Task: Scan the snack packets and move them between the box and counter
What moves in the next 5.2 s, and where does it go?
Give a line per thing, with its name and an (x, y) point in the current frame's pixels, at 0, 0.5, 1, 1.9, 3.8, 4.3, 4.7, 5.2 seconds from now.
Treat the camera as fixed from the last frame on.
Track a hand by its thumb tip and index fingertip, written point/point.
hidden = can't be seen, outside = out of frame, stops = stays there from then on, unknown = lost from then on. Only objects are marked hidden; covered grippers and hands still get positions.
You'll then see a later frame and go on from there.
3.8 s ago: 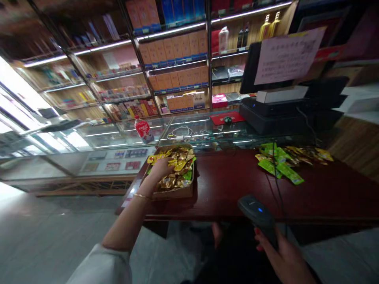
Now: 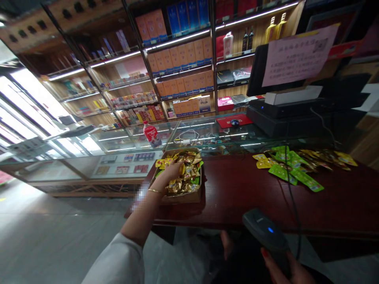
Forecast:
yellow snack packet: (179, 167) (182, 165) (229, 197) (227, 193) (269, 179) stops
gold foil snack packet: hidden hidden hidden hidden (181, 174) (210, 184) (225, 197) (225, 194)
left hand: (177, 172)/(184, 161) (188, 160)/(190, 158) (234, 201)/(216, 180) (225, 191)/(222, 182) (181, 180)/(185, 168) (204, 189)/(211, 182) (218, 202)/(225, 197) (227, 206)/(227, 190)

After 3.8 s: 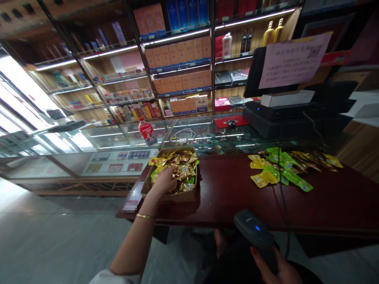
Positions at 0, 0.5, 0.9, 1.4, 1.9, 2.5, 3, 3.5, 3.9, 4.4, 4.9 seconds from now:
black handheld barcode scanner: hidden hidden hidden (262, 237) (262, 235) (256, 231) (249, 225) (243, 219) (243, 219) (251, 229) (243, 223)
gold foil snack packet: (176, 174) (205, 184) (219, 197) (220, 194) (221, 199) (220, 197) (222, 200) (222, 199) (223, 199) (223, 201) (222, 203)
left hand: (176, 179)/(180, 167) (199, 188)/(206, 182) (212, 201)/(220, 196) (221, 205)/(221, 190) (216, 206)/(222, 193) (214, 204)/(217, 186) (213, 204)/(220, 188) stops

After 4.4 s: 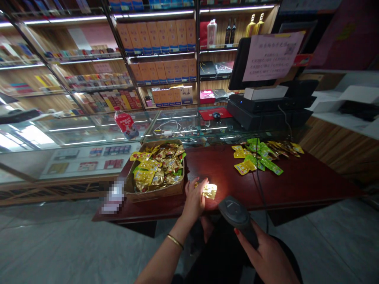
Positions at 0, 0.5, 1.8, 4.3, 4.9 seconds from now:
black handheld barcode scanner: (235, 214) (229, 209) (228, 208) hidden hidden
gold foil snack packet: (210, 191) (209, 193) (200, 186) (252, 171) (252, 171)
left hand: (199, 196)/(207, 180) (200, 197)/(208, 180) (201, 191)/(205, 183) (235, 170)/(237, 166) (145, 171)/(156, 164)
right hand: (238, 230)/(235, 221) (233, 222)/(229, 217) (230, 221)/(228, 215) unknown

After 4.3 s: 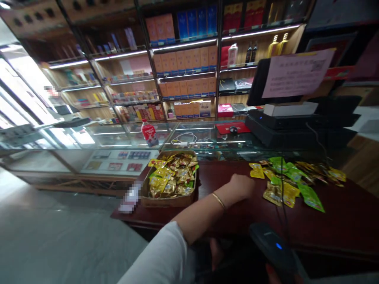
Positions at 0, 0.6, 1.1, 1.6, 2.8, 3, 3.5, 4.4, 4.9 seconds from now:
black handheld barcode scanner: hidden hidden (254, 239) (250, 243) (240, 244) (236, 239) (236, 237) (234, 232) (234, 229)
yellow snack packet: hidden (159, 168) (221, 215) (221, 207) (216, 206) (215, 204) (213, 203) (210, 196) (212, 196)
left hand: (251, 190)/(254, 185) (161, 177)/(171, 172) (214, 208)/(227, 202) (222, 209)/(214, 196) (212, 204)/(218, 205) (213, 205)/(218, 204) (211, 206)/(214, 201) (213, 209)/(215, 195) (213, 211)/(216, 194)

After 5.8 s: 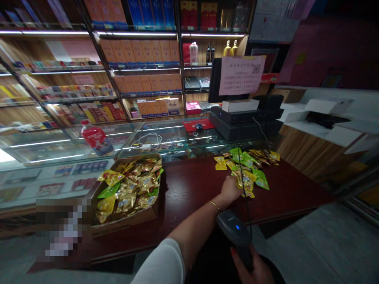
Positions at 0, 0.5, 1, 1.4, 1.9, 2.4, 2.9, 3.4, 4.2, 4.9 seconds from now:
black handheld barcode scanner: (233, 229) (226, 234) (219, 241) (212, 246) (215, 235) (208, 230) (201, 230) (194, 222) (215, 225) (236, 227)
yellow snack packet: (244, 188) (253, 197) (253, 197) (253, 197) (253, 197) (253, 197) (253, 197) (253, 197) (253, 197) hidden
gold foil snack packet: hidden hidden (147, 181) (160, 190) (190, 215) (179, 205) (179, 204) (182, 203) (195, 204) (247, 183)
left hand: (242, 191)/(240, 182) (176, 184)/(183, 175) (142, 194)/(154, 186) (151, 199)/(162, 191) (181, 222)/(192, 207) (178, 211)/(178, 196) (179, 211)/(177, 195) (182, 214)/(180, 196) (197, 212)/(197, 194) (252, 188)/(251, 180)

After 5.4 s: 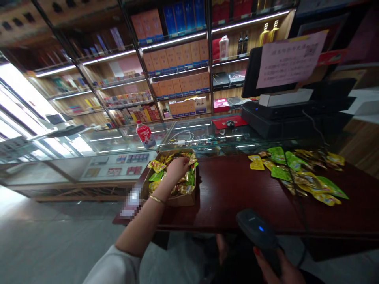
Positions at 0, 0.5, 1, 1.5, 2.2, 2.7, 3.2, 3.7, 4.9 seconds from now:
black handheld barcode scanner: (262, 234) (243, 240) (254, 228) (248, 224) (264, 217) (274, 224) (260, 231) (245, 238) (250, 229)
gold foil snack packet: hidden (176, 174) (216, 194) (218, 194) (250, 194) (291, 187) hidden hidden hidden
gold foil snack packet: hidden hidden hidden hidden hidden hidden hidden (174, 177) (218, 200)
left hand: (188, 164)/(190, 163) (180, 178)/(178, 168) (221, 199)/(216, 183) (221, 203)/(214, 183) (250, 201)/(250, 191) (289, 191)/(292, 187) (175, 170)/(175, 169) (180, 174)/(172, 178) (214, 190)/(215, 184)

